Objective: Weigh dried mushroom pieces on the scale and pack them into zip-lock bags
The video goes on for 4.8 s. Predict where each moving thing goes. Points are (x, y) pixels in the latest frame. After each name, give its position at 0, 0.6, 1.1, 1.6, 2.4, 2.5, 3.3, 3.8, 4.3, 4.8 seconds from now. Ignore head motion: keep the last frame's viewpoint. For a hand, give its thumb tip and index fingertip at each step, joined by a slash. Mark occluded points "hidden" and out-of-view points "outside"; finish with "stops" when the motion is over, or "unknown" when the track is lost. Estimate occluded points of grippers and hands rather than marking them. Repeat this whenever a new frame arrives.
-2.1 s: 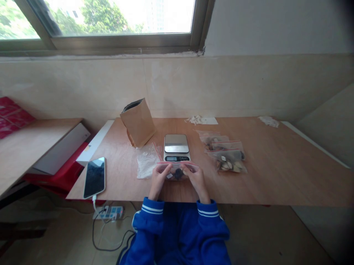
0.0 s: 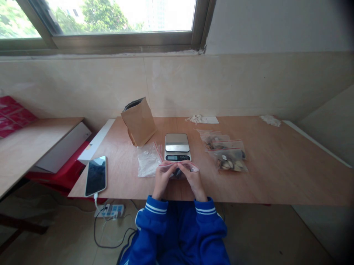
filled zip-lock bag of dried mushrooms: (177, 172) (176, 171) (177, 172) (223, 173) (231, 164) stops
brown paper pouch with red label: (139, 122) (139, 122) (139, 122) (139, 122) (139, 122) (139, 122) (142, 123) (156, 139) (156, 146) (158, 147)
left hand: (176, 165)/(177, 166) (167, 160)/(172, 163) (158, 157)/(171, 160) (156, 149)/(161, 148) (168, 138)/(168, 138) unknown
right hand: (178, 164)/(178, 165) (184, 161)/(179, 161) (195, 159)/(185, 163) (244, 160)/(231, 167) (221, 157)/(231, 153) (222, 152)/(230, 149) (186, 176)/(182, 171) (155, 167)/(150, 153) (162, 164)/(155, 166) unknown

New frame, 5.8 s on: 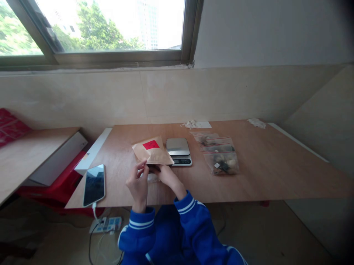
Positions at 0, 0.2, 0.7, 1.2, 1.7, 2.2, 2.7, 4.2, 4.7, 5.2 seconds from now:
brown paper pouch with red label: (152, 152) (152, 151) (150, 148) (146, 148) (148, 150) (147, 151) (147, 150) (152, 151) (151, 151) (152, 148)
handful of dried mushroom pieces: hidden (156, 168) (162, 169) (173, 144) (172, 145) (177, 147) stops
left hand: (146, 166)/(145, 161) (147, 167)/(146, 161) (143, 161)/(141, 157) (133, 160)/(131, 158) (135, 161)/(133, 160) (134, 161)/(131, 160) (135, 161)/(132, 161) (146, 164)/(144, 162) (142, 164)/(141, 162) (145, 158)/(143, 156)
right hand: (150, 167)/(145, 162) (150, 168)/(148, 162) (157, 170)/(155, 172) (172, 142)/(171, 143) (171, 143)/(166, 138) (184, 138)/(184, 133) (185, 141)/(182, 138) unknown

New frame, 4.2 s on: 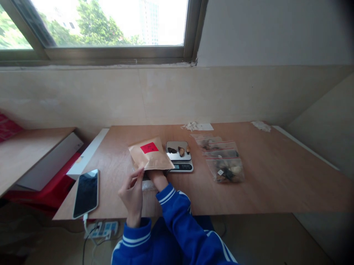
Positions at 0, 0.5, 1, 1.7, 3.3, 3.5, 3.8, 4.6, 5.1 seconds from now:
handful of dried mushroom pieces: hidden hidden (149, 168) (184, 165) hidden hidden (177, 149) stops
left hand: (142, 172)/(141, 169) (139, 172)/(138, 169) (141, 165)/(140, 163) (138, 161)/(136, 159) (137, 165)/(135, 163) (138, 164)/(135, 163) (138, 165)/(135, 163) (140, 165)/(138, 163) (138, 166)/(135, 164)

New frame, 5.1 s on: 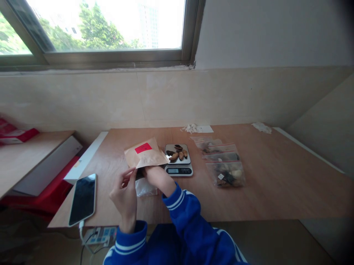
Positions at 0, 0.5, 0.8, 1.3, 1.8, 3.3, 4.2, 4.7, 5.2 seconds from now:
handful of dried mushroom pieces: hidden hidden hidden hidden (153, 170) (170, 142) (186, 158) (198, 169) (189, 157)
left hand: (135, 171)/(132, 169) (135, 171)/(133, 169) (133, 171)/(131, 169) (137, 171)/(135, 170) (138, 171)/(136, 169) (122, 169)/(118, 167) (124, 172)/(118, 170) (128, 171)/(123, 170) (128, 169)/(123, 169)

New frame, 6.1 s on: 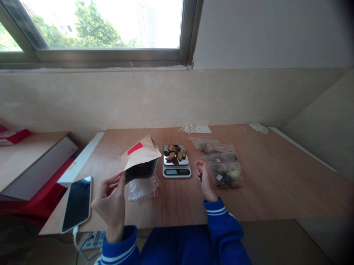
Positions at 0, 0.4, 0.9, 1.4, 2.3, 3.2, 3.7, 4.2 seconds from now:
brown paper pouch with red label: (141, 156) (141, 157) (142, 157) (141, 158) (141, 158) (142, 157) (140, 147) (134, 140)
handful of dried mushroom pieces: (195, 171) (198, 176) (194, 170) (184, 162) (183, 162) stops
left hand: (125, 175)/(119, 174) (125, 174)/(120, 173) (125, 174)/(119, 173) (124, 174)/(119, 173) (125, 174)/(120, 174) (127, 174)/(122, 173) (123, 140)/(121, 140) (114, 148)/(110, 147)

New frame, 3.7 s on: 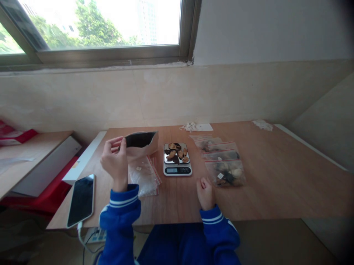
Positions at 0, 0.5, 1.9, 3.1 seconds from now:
brown paper pouch with red label: (141, 146) (135, 139) stops
empty clear zip-lock bag: hidden hidden (164, 183) (156, 166)
left hand: (123, 139)/(121, 140) (114, 147)/(111, 147) (165, 178)/(165, 188) (145, 165)/(149, 175)
right hand: (198, 177)/(203, 189) (199, 177)/(203, 191) (169, 175)/(170, 186) (188, 161)/(184, 159)

